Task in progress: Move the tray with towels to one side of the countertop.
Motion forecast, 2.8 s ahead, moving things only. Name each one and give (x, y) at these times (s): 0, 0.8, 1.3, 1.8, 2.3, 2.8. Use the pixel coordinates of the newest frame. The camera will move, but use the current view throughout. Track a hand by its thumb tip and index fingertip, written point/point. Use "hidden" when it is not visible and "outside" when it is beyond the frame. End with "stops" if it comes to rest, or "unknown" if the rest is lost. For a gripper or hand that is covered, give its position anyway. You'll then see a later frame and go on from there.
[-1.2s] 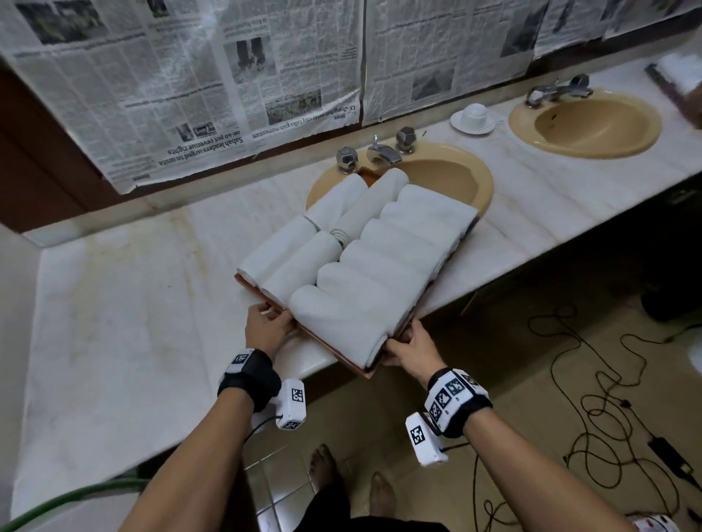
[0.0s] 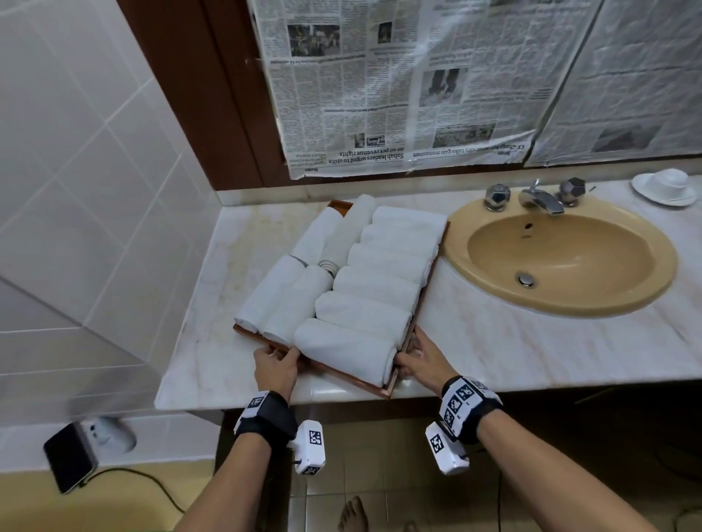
wooden tray with rolled white towels: (346, 289) (297, 280) (268, 274) (265, 270) (260, 261) (259, 260)
left hand: (301, 345)/(279, 349) (265, 350)/(258, 361) (247, 347)/(232, 358) (266, 346)/(225, 348) (261, 335)/(223, 341) (264, 337)/(229, 339)
right hand: (389, 357)/(394, 324) (354, 333)/(363, 326) (330, 318)/(335, 306) (320, 347)/(336, 289) (320, 332)/(334, 278) (319, 334)/(335, 287)

